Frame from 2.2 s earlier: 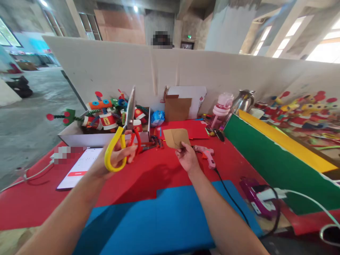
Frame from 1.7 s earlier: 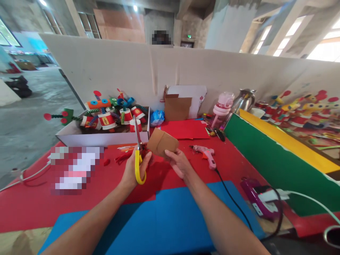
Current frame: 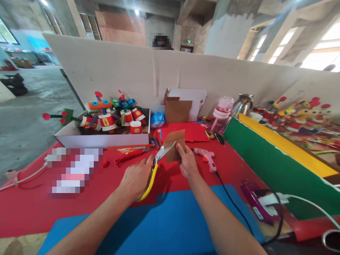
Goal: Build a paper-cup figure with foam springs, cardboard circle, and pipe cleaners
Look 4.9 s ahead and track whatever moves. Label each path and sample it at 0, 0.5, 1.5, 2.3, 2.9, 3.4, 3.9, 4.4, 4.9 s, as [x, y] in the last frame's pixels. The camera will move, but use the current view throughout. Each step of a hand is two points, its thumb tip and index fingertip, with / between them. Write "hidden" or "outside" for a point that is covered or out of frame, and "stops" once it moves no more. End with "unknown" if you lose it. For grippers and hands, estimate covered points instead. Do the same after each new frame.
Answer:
left hand: [149, 170]/[152, 156] [148, 171]/[152, 157] [148, 172]/[150, 170] [153, 168]/[151, 166] [147, 174]/[150, 170] [147, 175]/[150, 171] [147, 175]/[150, 171] [147, 177]/[150, 175] [151, 174]/[153, 169]

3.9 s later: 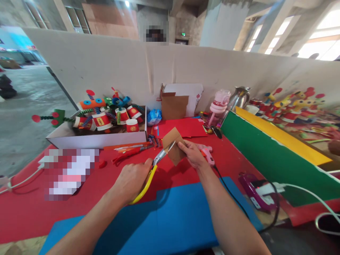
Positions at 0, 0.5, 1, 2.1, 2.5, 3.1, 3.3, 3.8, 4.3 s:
left hand: [146, 172]/[148, 169] [145, 175]/[149, 172] [149, 172]/[152, 167] [153, 167]/[152, 165] [147, 170]/[150, 165] [147, 170]/[150, 165] [147, 170]/[150, 166] [147, 173]/[150, 168] [146, 171]/[149, 165]
right hand: [178, 143]/[174, 143] [179, 145]/[174, 143] [176, 139]/[173, 137] [171, 145]/[169, 142] [172, 145]/[170, 142] [173, 146]/[172, 142] [173, 146]/[172, 142] [174, 146]/[172, 142] [171, 151]/[169, 147]

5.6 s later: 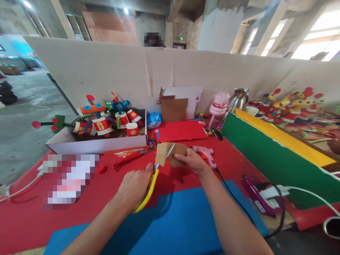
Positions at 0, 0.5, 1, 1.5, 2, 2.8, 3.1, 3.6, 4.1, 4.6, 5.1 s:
yellow-handled scissors: [156, 171] [152, 165] [156, 168] [156, 169] [156, 168] [156, 170] stops
brown cardboard piece: [174, 154] [168, 142] [173, 148] [171, 149] [171, 148] [172, 149] [173, 148] [172, 147] [173, 150] stops
left hand: [146, 179]/[150, 173] [144, 172]/[146, 163] [148, 173]/[149, 168] [151, 171]/[151, 165] [157, 169]/[152, 168] [154, 173]/[152, 168] [152, 175]/[151, 170] [149, 175]/[151, 169] [149, 174]/[150, 169] [152, 173]/[150, 167] [150, 176]/[151, 169]
right hand: [174, 156]/[172, 151] [172, 149]/[169, 148] [171, 147]/[172, 145] [170, 149]/[171, 146] [171, 149]/[170, 146] [172, 149]/[172, 146] [173, 149]/[173, 146] [174, 145]/[175, 143] [171, 149]/[171, 144] stops

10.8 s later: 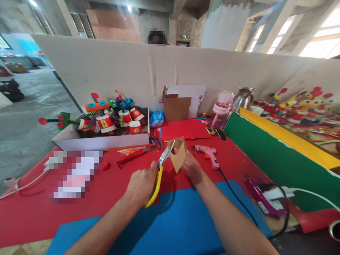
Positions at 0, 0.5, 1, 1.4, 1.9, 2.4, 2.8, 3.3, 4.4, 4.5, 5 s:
yellow-handled scissors: [160, 167] [159, 166] [159, 168] [160, 169] [159, 168] [154, 167] [153, 164] [159, 165] stops
brown cardboard piece: [178, 150] [178, 151] [180, 150] [180, 148] [180, 149] [180, 148] [184, 144] [180, 146] [178, 148] stops
curved cardboard offcut with white back: hidden hidden hidden [173, 142] [171, 139] [154, 150] stops
left hand: [154, 173]/[154, 169] [152, 172]/[153, 168] [153, 174]/[154, 171] [160, 172]/[157, 173] [159, 172]/[156, 175] [166, 171]/[159, 177] [163, 169]/[160, 172] [153, 170]/[155, 164] [152, 170]/[156, 166] stops
right hand: [173, 149]/[172, 144] [172, 151]/[171, 145] [174, 154]/[172, 149] [175, 154]/[173, 150] [175, 156]/[173, 151] [176, 152]/[175, 146] [181, 145]/[182, 143] [174, 149]/[175, 144] [173, 151]/[173, 147] stops

